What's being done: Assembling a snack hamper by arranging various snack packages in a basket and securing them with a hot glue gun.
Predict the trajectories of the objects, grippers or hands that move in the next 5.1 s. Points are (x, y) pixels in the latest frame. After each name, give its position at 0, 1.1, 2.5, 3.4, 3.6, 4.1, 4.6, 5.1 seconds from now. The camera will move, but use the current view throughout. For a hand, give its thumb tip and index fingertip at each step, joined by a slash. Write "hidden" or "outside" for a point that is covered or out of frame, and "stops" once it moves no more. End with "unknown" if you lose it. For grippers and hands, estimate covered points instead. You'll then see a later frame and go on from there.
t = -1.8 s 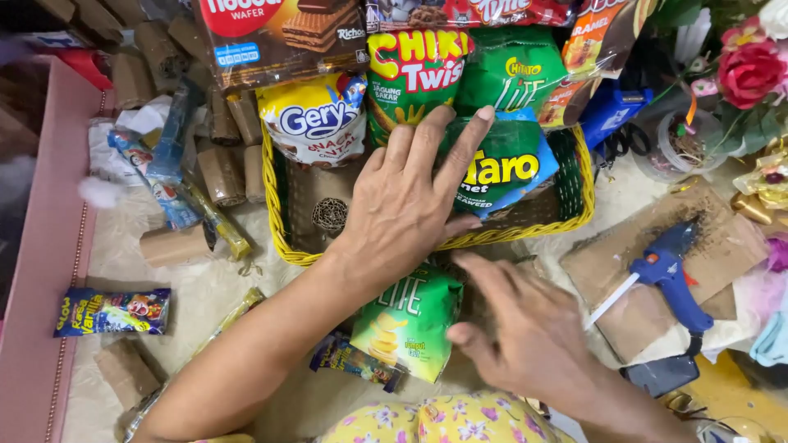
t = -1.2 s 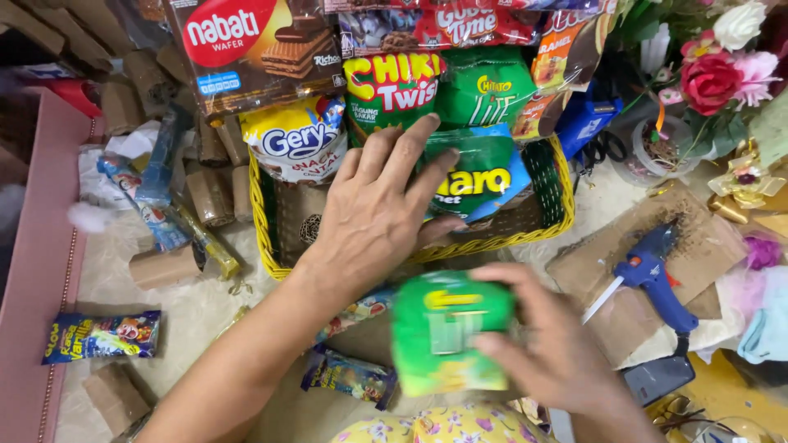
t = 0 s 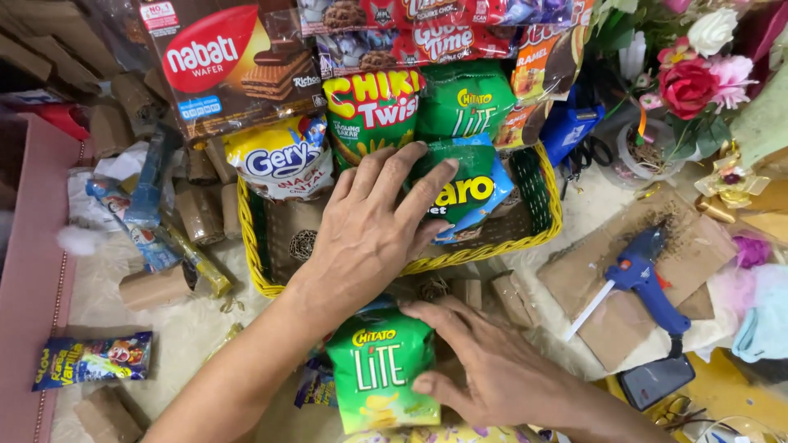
green Chitato Lite chip bag: (382, 367) (381, 343) stops
left hand: (450, 218)/(450, 163) (433, 219)/(443, 169) (434, 223)/(444, 171) (448, 223)/(443, 167) (449, 223)/(444, 167) (467, 235)/(459, 150) (469, 221)/(448, 156) (469, 221)/(450, 155)
right hand: (416, 378)/(403, 307) (600, 100)/(590, 114) (585, 134)/(591, 150) (488, 176)/(479, 178) (487, 149)/(481, 147) (474, 140)/(459, 136) (482, 143)/(454, 129) (480, 132)/(504, 76)

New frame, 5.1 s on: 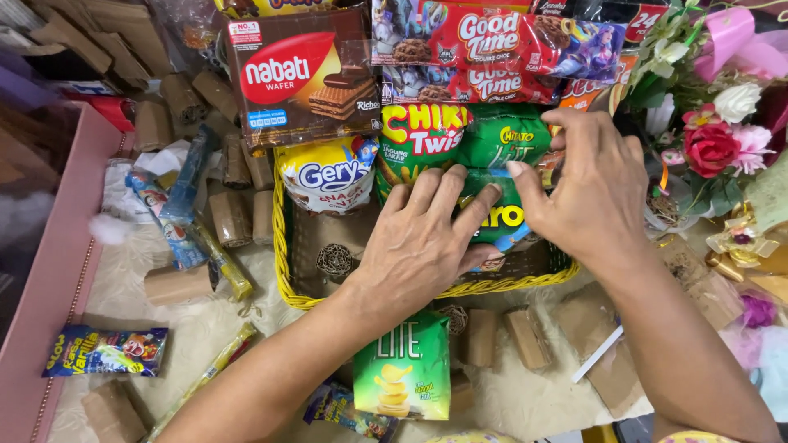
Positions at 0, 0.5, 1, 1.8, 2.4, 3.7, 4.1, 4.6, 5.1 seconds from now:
green Chitato Lite chip bag: (401, 364) (401, 364) (401, 364) (401, 364) (422, 366) (612, 212) (591, 208) (576, 212) (576, 216)
left hand: (503, 251)/(492, 187) (500, 253)/(494, 186) (494, 238)/(471, 159) (413, 266)/(404, 197) (410, 379)/(400, 321) (439, 395)/(443, 331) (429, 387)/(442, 322) (440, 382)/(469, 307) (467, 290)/(509, 244)
right hand: (519, 168)/(549, 119) (572, 116)/(583, 118) (611, 153)/(629, 156) (629, 158)/(646, 144) (435, 375)/(442, 313) (638, 237)/(690, 167) (615, 234)/(657, 169) (580, 238)/(622, 183) (585, 231)/(605, 173)

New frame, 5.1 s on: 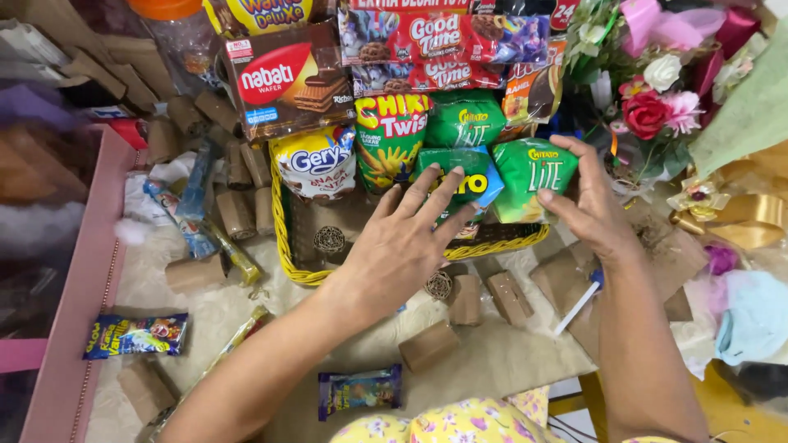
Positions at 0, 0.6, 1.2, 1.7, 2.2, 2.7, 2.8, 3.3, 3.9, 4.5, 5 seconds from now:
green Chitato Lite chip bag: (533, 180) (527, 175) (568, 216) (420, 331) (414, 332) stops
blue hot glue gun: (597, 277) (597, 277) (597, 277) (597, 277) (597, 277) (597, 277) (620, 266) (657, 259) (556, 208) (547, 205) (540, 201)
rolled cardboard support: hidden hidden hidden (524, 196) (524, 196) hidden hidden hidden (458, 234) (443, 227) (441, 228)
left hand: (445, 251)/(475, 205) (434, 239)/(471, 200) (478, 255)/(495, 187) (422, 359)/(427, 288) (476, 322)/(459, 269) (520, 237)/(519, 235) (517, 233)/(517, 234) (551, 219)/(559, 222) (451, 239)/(447, 208) (438, 233)/(429, 205) (429, 231)/(421, 207)
right hand: (542, 191)/(554, 140) (538, 187)/(547, 142) (596, 244)/(609, 167) (454, 360)/(447, 280) (627, 252)/(635, 237) (629, 310)/(660, 282) (620, 312)/(648, 278) (655, 296)/(665, 276) (552, 236)/(561, 235) (544, 230)/(556, 221) (536, 226)/(549, 219)

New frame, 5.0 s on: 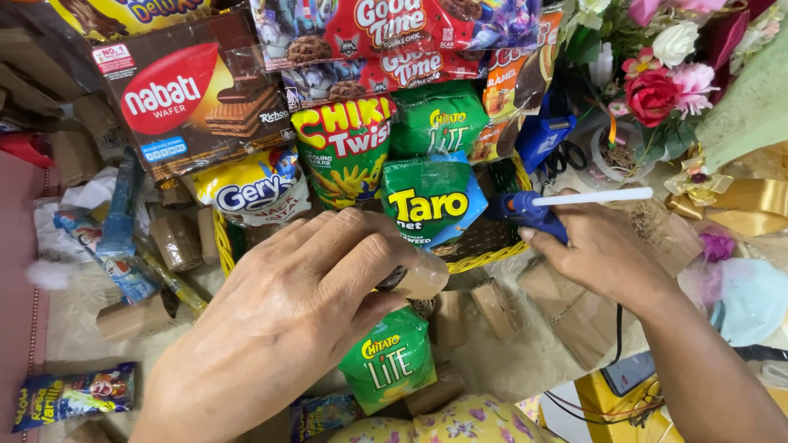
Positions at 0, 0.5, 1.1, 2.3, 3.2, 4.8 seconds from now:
blue hot glue gun: (532, 212) (543, 208) (538, 212) (643, 270) (629, 268) (629, 268)
rolled cardboard support: (415, 274) (415, 272) (414, 272) (454, 257) (494, 291) (498, 207)
left hand: (399, 294)/(386, 269) (407, 295)/(390, 270) (397, 294)/(397, 271) (442, 275)/(433, 249) (488, 313)/(541, 227) unknown
right hand: (527, 232)/(541, 219) (534, 227)/(571, 246) (531, 231)/(560, 240) (634, 293)/(656, 278) (497, 317)/(472, 257) (499, 232)/(490, 181)

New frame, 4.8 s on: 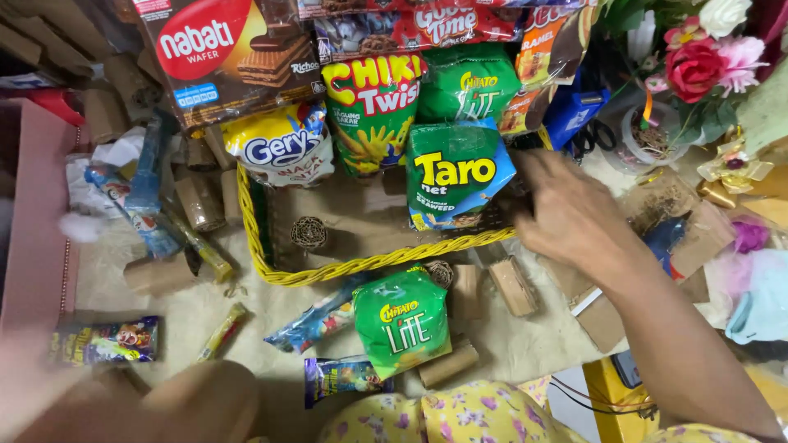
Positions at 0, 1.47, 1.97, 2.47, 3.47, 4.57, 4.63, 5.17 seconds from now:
green Chitato Lite chip bag: (401, 321) (401, 321) (401, 321) (401, 321) (419, 330) (446, 291) (446, 293) (464, 303)
right hand: (522, 213)/(515, 161) (491, 338)/(477, 318) (502, 332)/(486, 314) (513, 318)/(496, 299) (523, 209)/(520, 180) (475, 330)/(479, 237) (476, 330)/(478, 237) (576, 201)/(570, 165)

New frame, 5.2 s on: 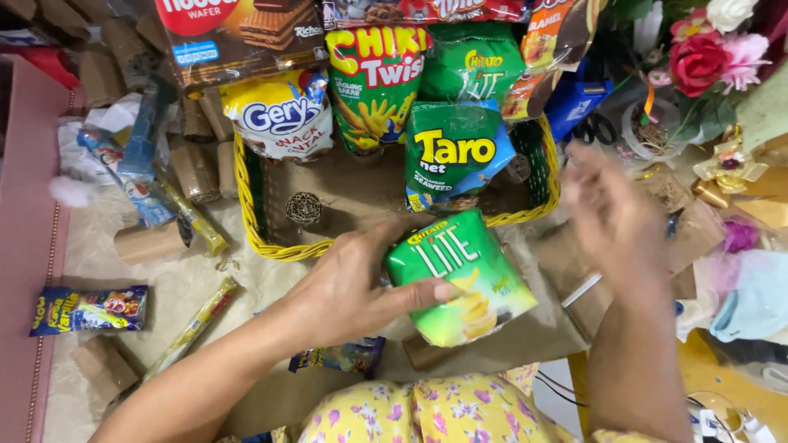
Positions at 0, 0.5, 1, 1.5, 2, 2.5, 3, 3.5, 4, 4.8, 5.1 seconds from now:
green Chitato Lite chip bag: (458, 276) (451, 263) stops
left hand: (450, 289)/(432, 222) (424, 239)/(432, 248) (422, 233)/(425, 251) (424, 236)/(420, 257) (425, 236)/(424, 256) (425, 237)/(424, 254) (425, 238)/(430, 251) (424, 237)/(433, 244) (424, 237)/(429, 253) (419, 229)/(431, 240) (421, 226)/(425, 250)
right hand: (573, 183)/(569, 149) (591, 69)/(592, 90) (595, 95)/(583, 83) (597, 67)/(597, 84) (599, 98)/(599, 110) (584, 109)/(587, 115) (582, 107)/(587, 121) (586, 111)/(584, 115) (583, 114)/(584, 117) (599, 147)/(600, 158) (608, 289)/(587, 289)

